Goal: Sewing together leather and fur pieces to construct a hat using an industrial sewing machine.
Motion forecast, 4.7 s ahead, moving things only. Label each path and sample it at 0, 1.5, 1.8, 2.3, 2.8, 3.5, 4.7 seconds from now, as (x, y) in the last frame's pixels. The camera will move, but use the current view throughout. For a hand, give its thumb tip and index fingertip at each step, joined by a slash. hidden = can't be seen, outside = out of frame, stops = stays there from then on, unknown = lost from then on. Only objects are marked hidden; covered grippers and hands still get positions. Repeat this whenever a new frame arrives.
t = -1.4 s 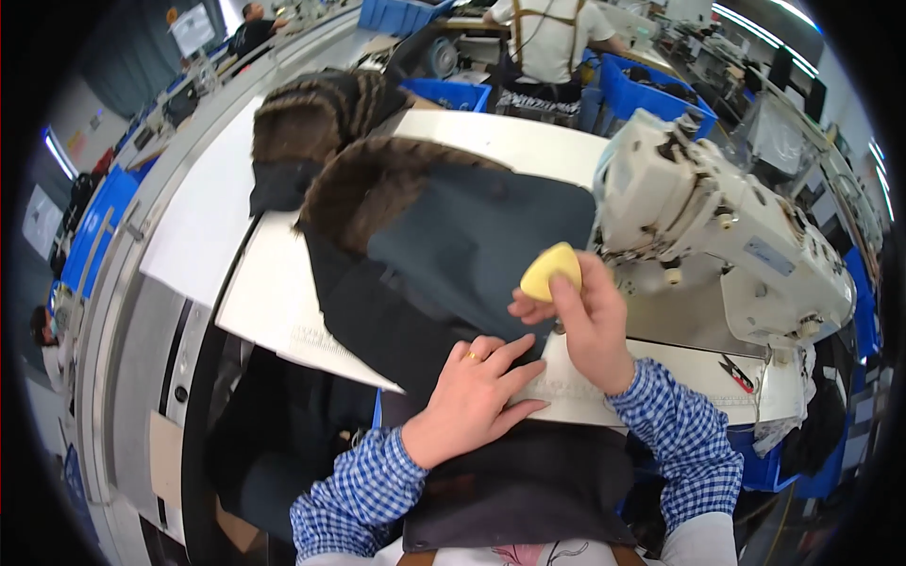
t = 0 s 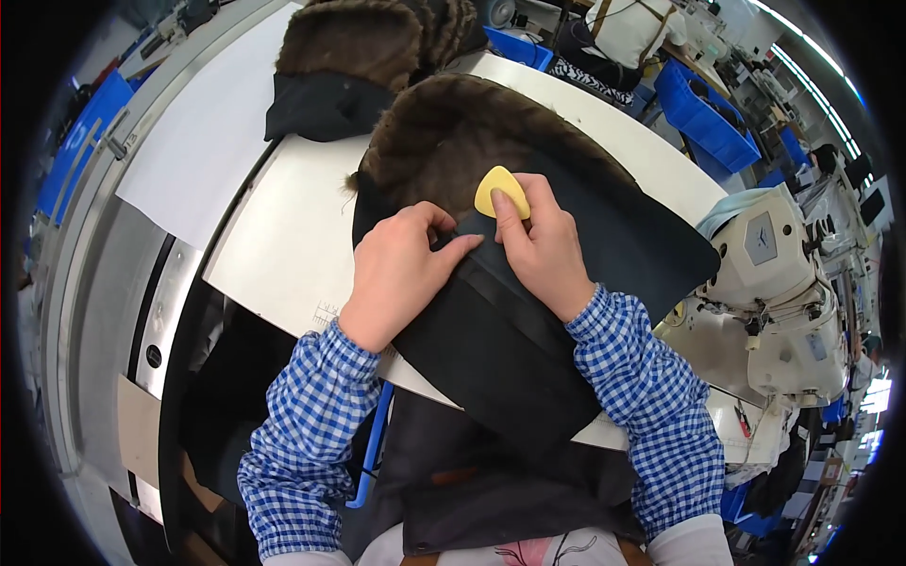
yellow tailor's chalk: (500, 192) (522, 296) (715, 366) (736, 359) stops
dark leather hat piece with brown fur trim: (517, 269) (511, 254) (507, 261) (488, 248) (514, 304) (572, 363) (575, 399)
left hand: (473, 244)/(446, 223) (442, 236)/(425, 231) (423, 214)/(414, 213) (452, 217)/(478, 173) (533, 327)/(546, 260) (585, 342)/(599, 323) (619, 371)/(638, 363)
right hand: (496, 199)/(503, 187) (536, 318)/(529, 284) (711, 385)/(717, 364) (647, 390)/(658, 345) (596, 354)/(576, 344) (621, 333)/(616, 349) (635, 364)/(609, 363)

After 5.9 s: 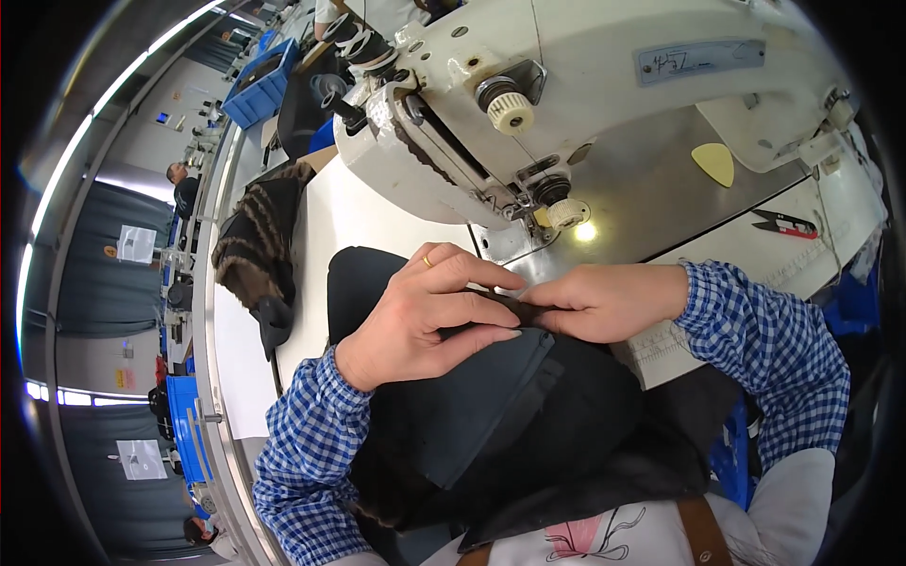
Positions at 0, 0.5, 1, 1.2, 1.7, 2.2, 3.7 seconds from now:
dark leather hat piece with brown fur trim: (481, 396) (480, 390) (479, 392) (479, 391) (479, 390) (476, 391) (434, 342)
left hand: (504, 335)/(511, 320) (509, 320)/(511, 305) (503, 322)/(501, 308) (493, 321)/(496, 310) (497, 317)/(505, 292) (496, 316)/(503, 304) (484, 274)/(490, 267)
right hand: (542, 325)/(519, 322) (548, 325)/(524, 328) (530, 333)/(530, 328) (529, 332)/(560, 329) (541, 333)/(544, 329) (541, 331)/(551, 326) (503, 292)/(511, 298)

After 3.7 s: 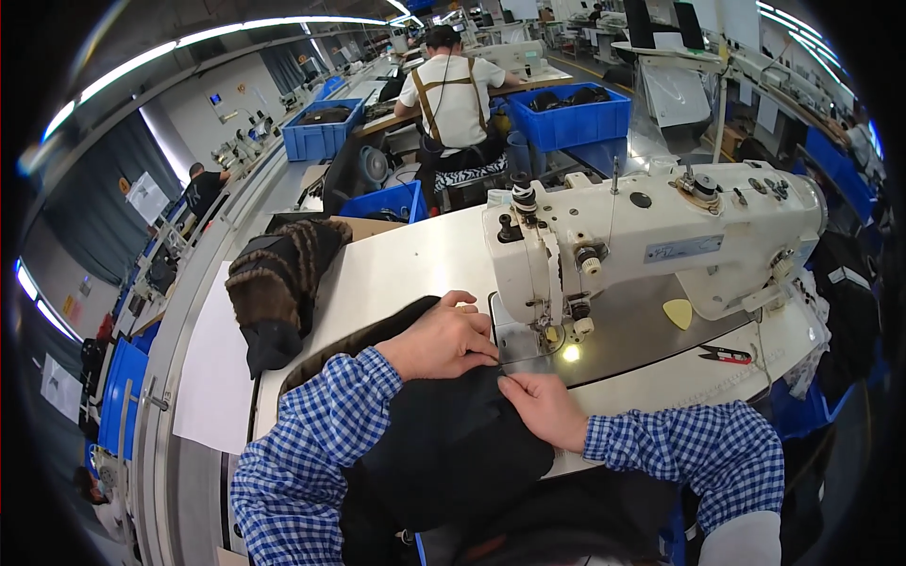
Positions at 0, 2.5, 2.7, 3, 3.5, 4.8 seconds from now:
dark leather hat piece with brown fur trim: (432, 410) (473, 395) (472, 386) (462, 378) (449, 341) (440, 371)
left hand: (491, 366)/(496, 362) (540, 329)/(554, 294) (532, 326)/(548, 294) (480, 330)/(488, 281) (510, 344)/(514, 292) (521, 393)/(528, 363)
right hand: (503, 383)/(503, 392) (555, 364)/(562, 374) (555, 357)/(565, 369) (569, 385)/(578, 398) (579, 404)/(565, 407) (559, 427)/(544, 411)

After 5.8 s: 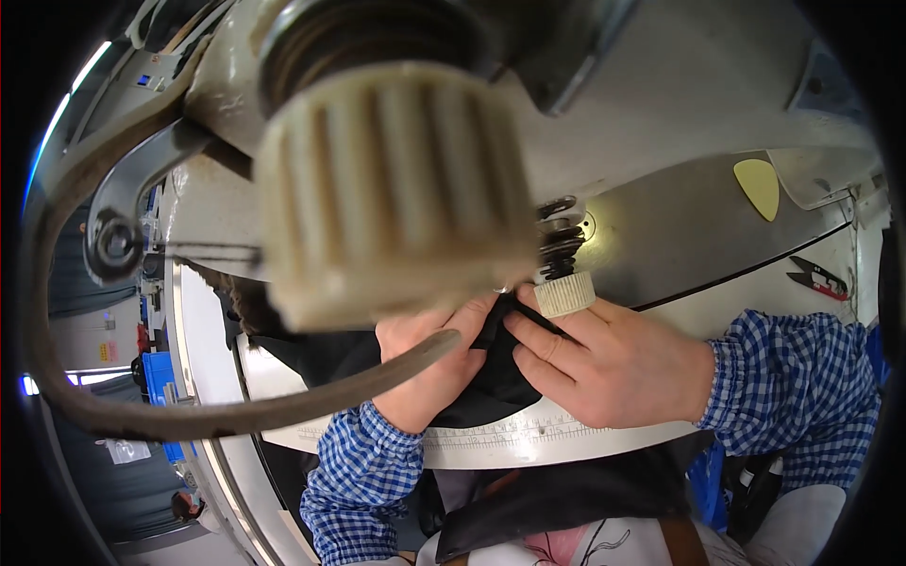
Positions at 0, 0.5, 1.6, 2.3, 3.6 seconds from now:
dark leather hat piece with brown fur trim: (371, 344) (255, 339) (386, 331) (377, 327) (388, 324)
left hand: (461, 326)/(501, 267) (467, 339)/(514, 272) (472, 331)/(516, 279) (471, 329)/(510, 272) (474, 313)/(509, 264)
right hand: (558, 382)/(543, 345) (557, 405)/(534, 367) (566, 390)/(546, 356) (568, 377)/(550, 352) (567, 373)/(556, 349)

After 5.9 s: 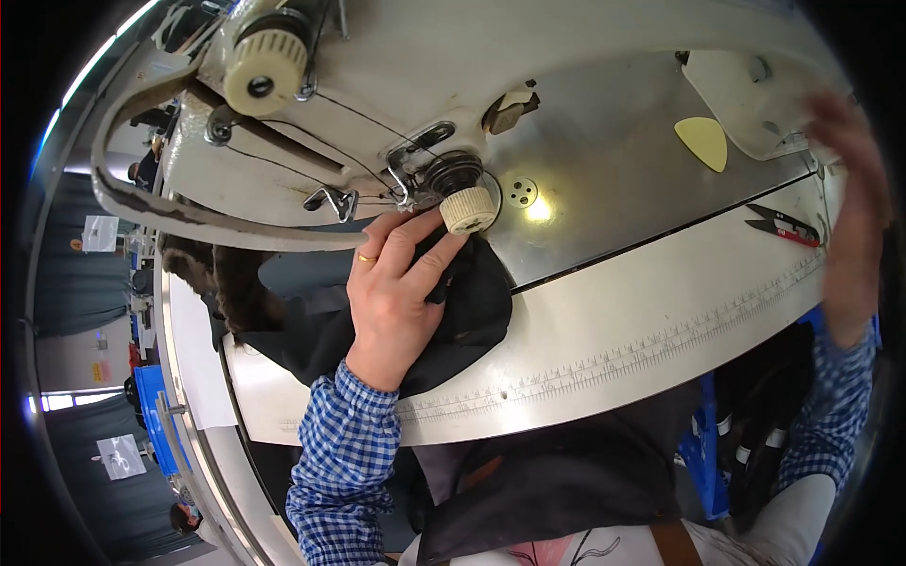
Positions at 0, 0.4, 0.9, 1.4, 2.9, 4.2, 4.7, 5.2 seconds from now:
dark leather hat piece with brown fur trim: (354, 297) (360, 290) (366, 295) (387, 299) (371, 292) (372, 285) (380, 286) (372, 294)
left hand: (430, 272)/(463, 225) (437, 252)/(435, 235) (456, 259)/(455, 235) (483, 264)/(485, 240) (465, 303)/(488, 242) (472, 283)/(486, 222) (477, 271)/(494, 221) (478, 278)/(486, 231)
right hand: (827, 186)/(828, 100) (535, 240)/(527, 224) (549, 252)/(545, 245) (571, 263)/(570, 252) (553, 244)/(530, 229) (628, 549)/(653, 497) (691, 511)/(707, 491) (573, 267)/(566, 245)

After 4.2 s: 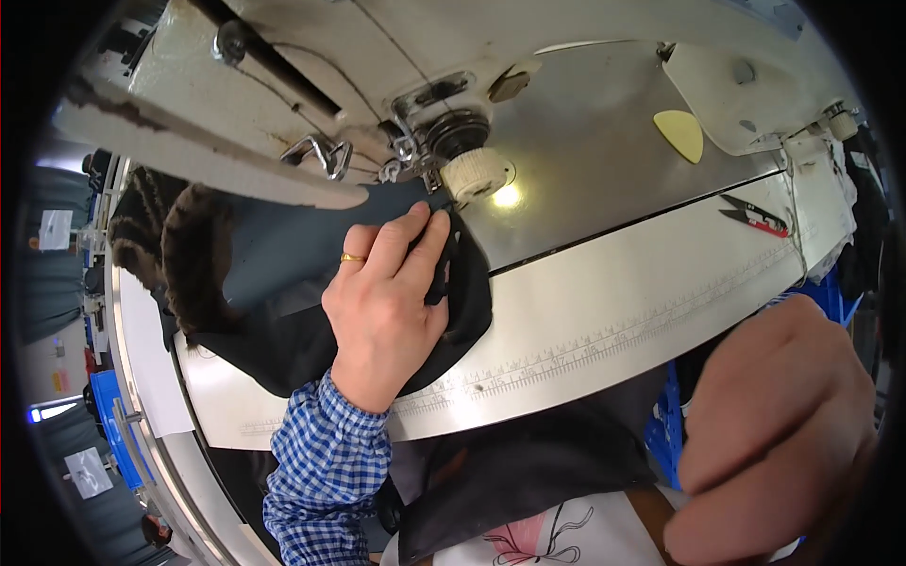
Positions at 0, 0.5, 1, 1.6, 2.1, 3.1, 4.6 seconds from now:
dark leather hat piece with brown fur trim: (326, 283) (335, 284) (328, 292) (314, 292) (317, 293) (297, 288) (307, 295)
left hand: (427, 277)/(443, 215) (432, 265)/(451, 213) (436, 271)/(444, 224) (390, 253)/(383, 233) (397, 255)/(389, 239) (409, 238)/(394, 222) (414, 252)/(412, 229)
right hand: (663, 500)/(668, 450) (686, 470)/(699, 448) (532, 256)/(526, 234) (501, 267)/(492, 250) (500, 237)/(454, 208) (489, 308)/(488, 279) (491, 331)/(464, 292)

